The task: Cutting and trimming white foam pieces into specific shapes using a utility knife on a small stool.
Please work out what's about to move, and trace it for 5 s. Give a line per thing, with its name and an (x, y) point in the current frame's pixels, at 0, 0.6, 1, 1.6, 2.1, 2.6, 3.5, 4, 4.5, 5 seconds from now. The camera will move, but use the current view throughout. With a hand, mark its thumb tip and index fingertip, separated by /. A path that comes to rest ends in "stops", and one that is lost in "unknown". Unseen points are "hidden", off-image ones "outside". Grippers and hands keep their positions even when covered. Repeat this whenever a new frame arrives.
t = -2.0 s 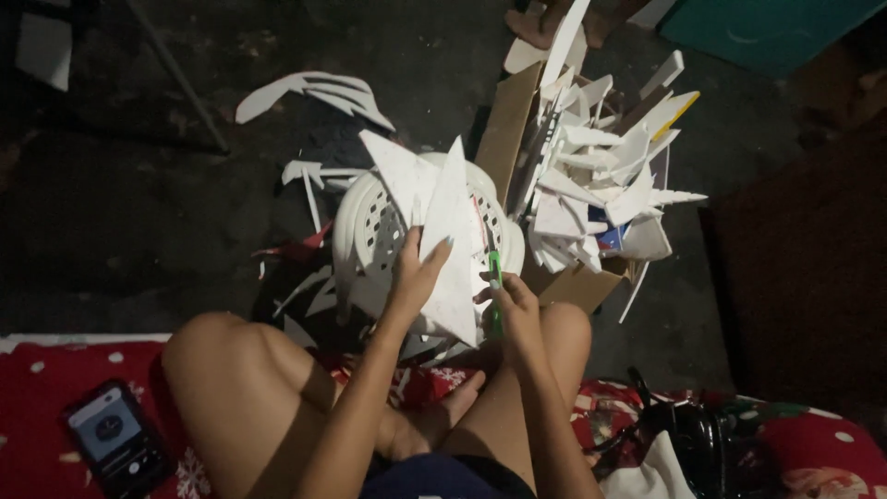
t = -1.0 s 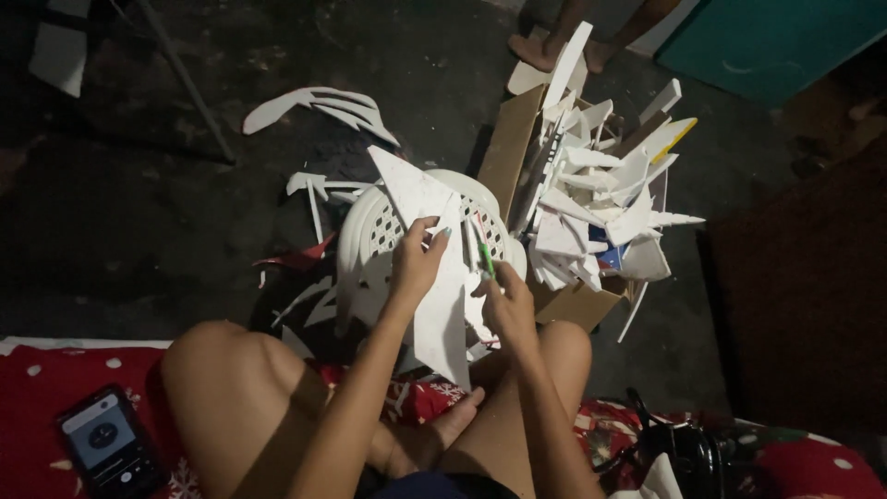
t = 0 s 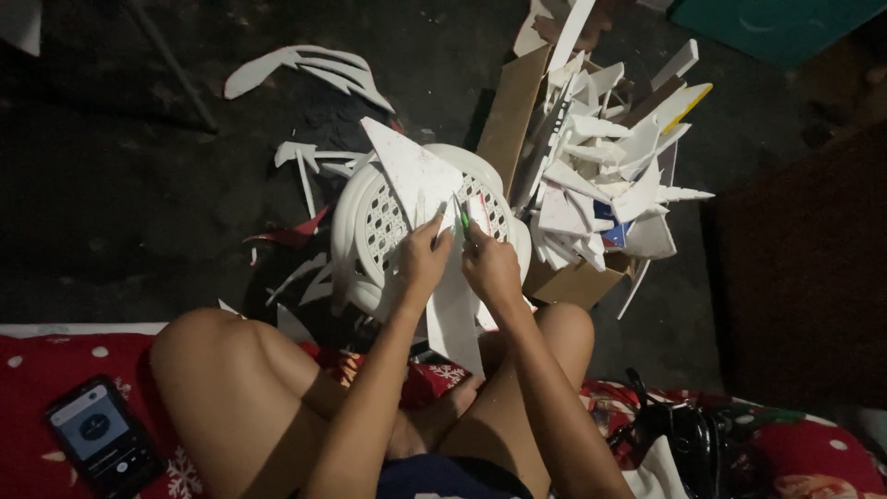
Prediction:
green utility knife: (464, 219) (468, 219) (467, 222) (470, 242) (472, 254) (472, 257) (476, 262) stops
curved triangular white foam piece: (453, 298) (452, 297) (451, 295) (448, 296) (451, 295) (452, 277) (455, 258) (448, 248) (448, 226) (445, 219)
left hand: (450, 230)/(442, 214) (452, 230)/(448, 214) (449, 231)/(446, 213) (449, 229)/(444, 211) (450, 230)/(444, 212) (455, 231)/(444, 217) (459, 226)/(443, 235) stops
right hand: (466, 248)/(464, 227) (470, 249)/(468, 236) (470, 247)/(467, 237) (476, 270)/(470, 256) (475, 278)/(470, 269) (473, 279)/(470, 266) (479, 285)/(474, 270) (473, 286)/(469, 269) (479, 286)/(477, 271) (481, 290)/(477, 275)

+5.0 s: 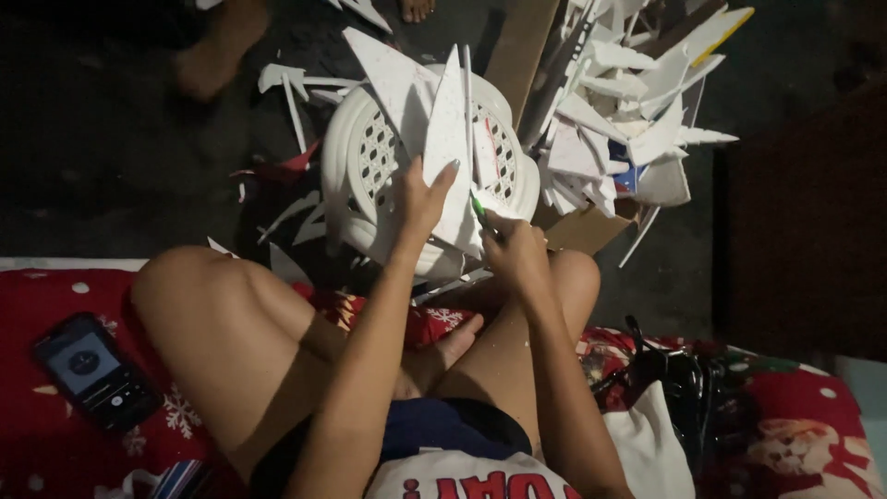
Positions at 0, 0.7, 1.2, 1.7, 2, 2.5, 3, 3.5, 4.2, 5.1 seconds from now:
green utility knife: (477, 207) (476, 195) (475, 207) (480, 232) (479, 234) (485, 262) (516, 275) (485, 251) (583, 175) (497, 236)
curved triangular white foam piece: (448, 155) (442, 131) (440, 131) (442, 132) (443, 131) (441, 133) (436, 149) (405, 169) (434, 231) (402, 109)
thin white foam strip: (468, 111) (468, 102) (468, 100) (467, 100) (480, 99) (483, 151) (502, 165) (500, 101) stops
left hand: (463, 165)/(443, 170) (470, 172)/(421, 162) (461, 166)/(423, 155) (461, 169)/(423, 156) (460, 170)/(422, 155) (456, 166)/(414, 158) (455, 169)/(398, 160) (411, 202)/(366, 179) (401, 244)/(413, 190) (453, 182)/(438, 194)
right hand: (485, 235)/(481, 218) (477, 222)/(474, 202) (481, 235)/(477, 217) (490, 260)/(483, 240) (489, 264)/(483, 241) (487, 296)/(485, 261) (527, 296)/(521, 278) (500, 280)/(491, 253) (549, 186)/(563, 182) (502, 260)/(505, 239)

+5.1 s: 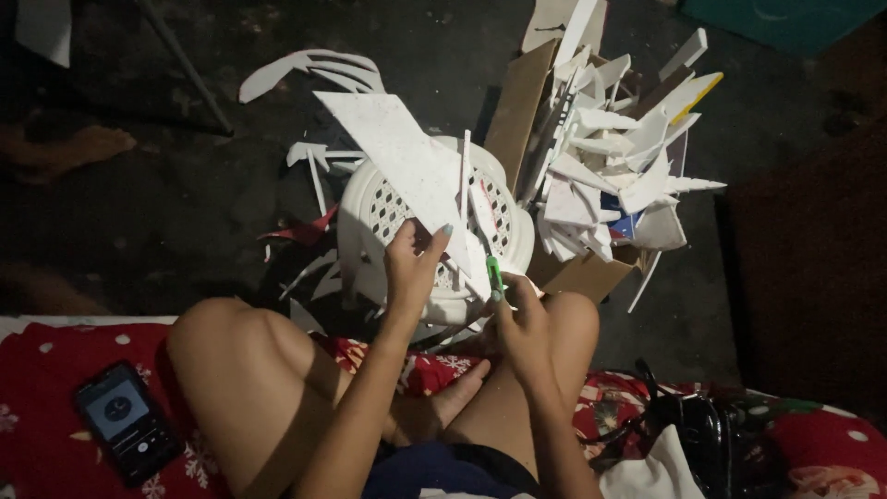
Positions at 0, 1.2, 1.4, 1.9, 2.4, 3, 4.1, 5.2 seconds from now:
green utility knife: (493, 274) (533, 222) (527, 220) (509, 243) (518, 240) (541, 225) (468, 253) (470, 261)
curved triangular white foam piece: (405, 169) (461, 226) (468, 253) (455, 275) (461, 263) (442, 225) (421, 205) (419, 201)
left hand: (449, 227)/(438, 237) (467, 295)/(461, 292) (461, 312)/(450, 296) (414, 210)/(412, 199) (386, 196)/(384, 194) (446, 225)/(416, 210) (436, 211)/(399, 208) (432, 213)/(401, 211)
right hand: (499, 296)/(501, 277) (495, 235)/(504, 218) (486, 240)/(500, 218) (472, 266)/(485, 239) (473, 261)/(490, 234) (514, 242)/(520, 219) (470, 279)/(471, 253) (473, 281)/(470, 261)

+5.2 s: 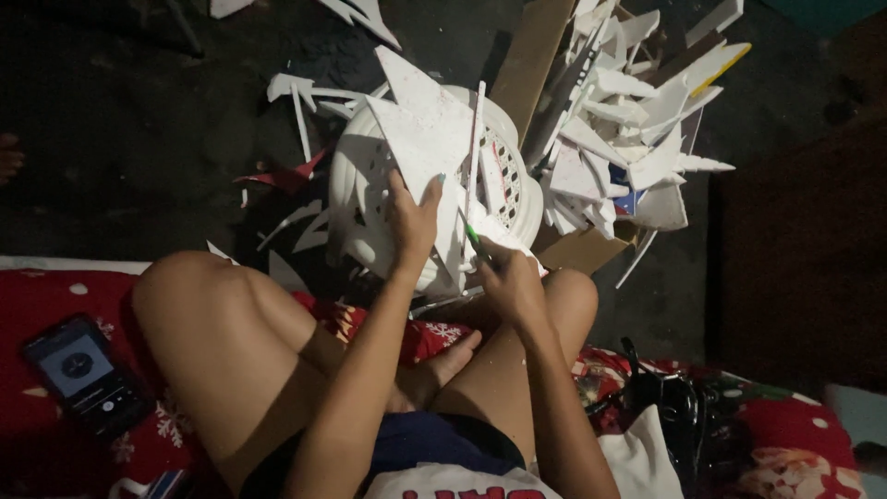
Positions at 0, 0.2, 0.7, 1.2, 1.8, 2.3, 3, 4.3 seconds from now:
green utility knife: (473, 237) (471, 239) (470, 251) (468, 252) (459, 241) (461, 258) (460, 264) (505, 221)
curved triangular white foam piece: (420, 164) (418, 164) (415, 166) (411, 155) (404, 143) (407, 145) (404, 147) (389, 144)
right hand: (475, 260)/(472, 237) (474, 268)/(471, 242) (477, 278)/(474, 254) (469, 279)/(470, 254) (463, 272)/(463, 243) (468, 282)/(465, 257) (462, 291)/(462, 267) (482, 239)/(485, 233)

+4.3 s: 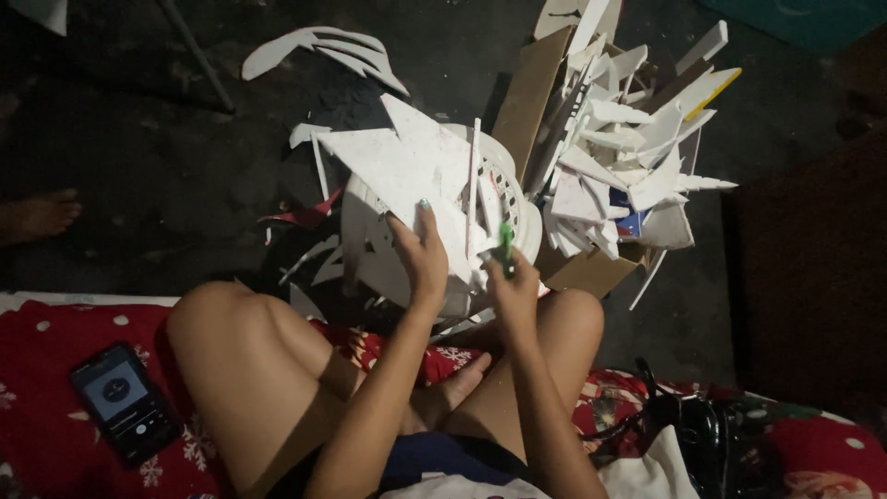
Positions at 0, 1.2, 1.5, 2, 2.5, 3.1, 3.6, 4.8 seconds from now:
green utility knife: (506, 243) (590, 146) (549, 128) (492, 200) (519, 186) (551, 267) (420, 86) (502, 182)
curved triangular white foam piece: (395, 177) (519, 249) (494, 249) (431, 218) (399, 233) (362, 254) (332, 267) (374, 252)
large notched white foam sheet with red edge: (446, 173) (446, 173) (446, 173) (446, 173) (446, 173) (459, 201) (354, 23) (418, 217)
small red and white foam scrap: (489, 205) (489, 205) (489, 205) (489, 205) (489, 205) (489, 205) (489, 205) (467, 199)
left hand: (427, 204)/(397, 213) (464, 312)/(464, 310) (461, 286)/(448, 266) (406, 255)/(386, 243) (384, 260)/(363, 247) (354, 298)/(336, 282) (329, 303)/(313, 282) (357, 290)/(344, 277)
right hand: (486, 261)/(488, 255) (554, 168)/(566, 175) (528, 148)/(529, 161) (478, 222)/(489, 219) (506, 209)/(514, 208) (529, 279)/(529, 276) (434, 109)/(445, 104) (497, 212)/(507, 193)

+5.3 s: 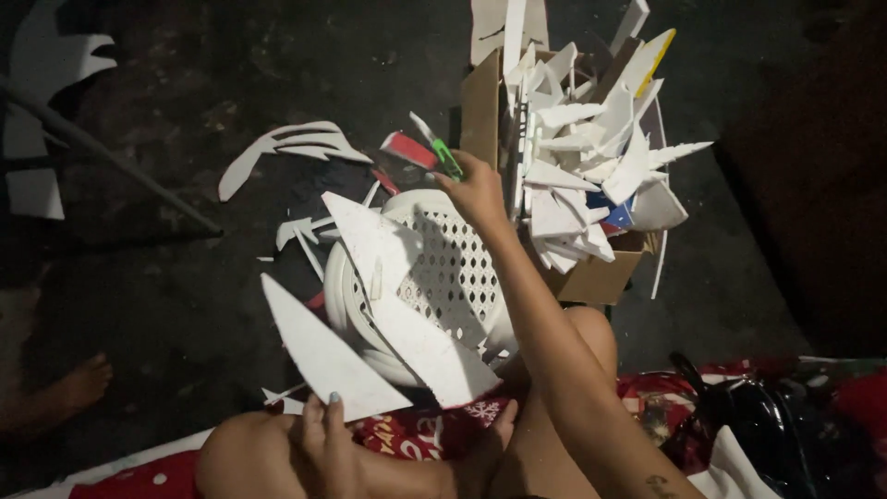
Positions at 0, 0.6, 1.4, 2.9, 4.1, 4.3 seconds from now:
green utility knife: (442, 152) (530, 299) (593, 170) (436, 272) (430, 284) (433, 279)
curved triangular white foam piece: (326, 360) (466, 268) (452, 249) stops
large notched white foam sheet with red edge: (395, 298) (395, 298) (394, 299) (405, 343) (403, 349) (402, 349)
small red and white foam scrap: (407, 150) (397, 185) stops
left hand: (334, 398)/(329, 386) (464, 304)/(437, 281) (405, 309)/(382, 284) (400, 337)/(387, 315) (402, 322)/(393, 290) (414, 291)/(408, 258)
right hand: (439, 183)/(448, 161) (498, 313)/(503, 313) (588, 189)/(601, 186) (436, 296)/(439, 275) (432, 308)/(431, 277) (433, 305)/(436, 273)

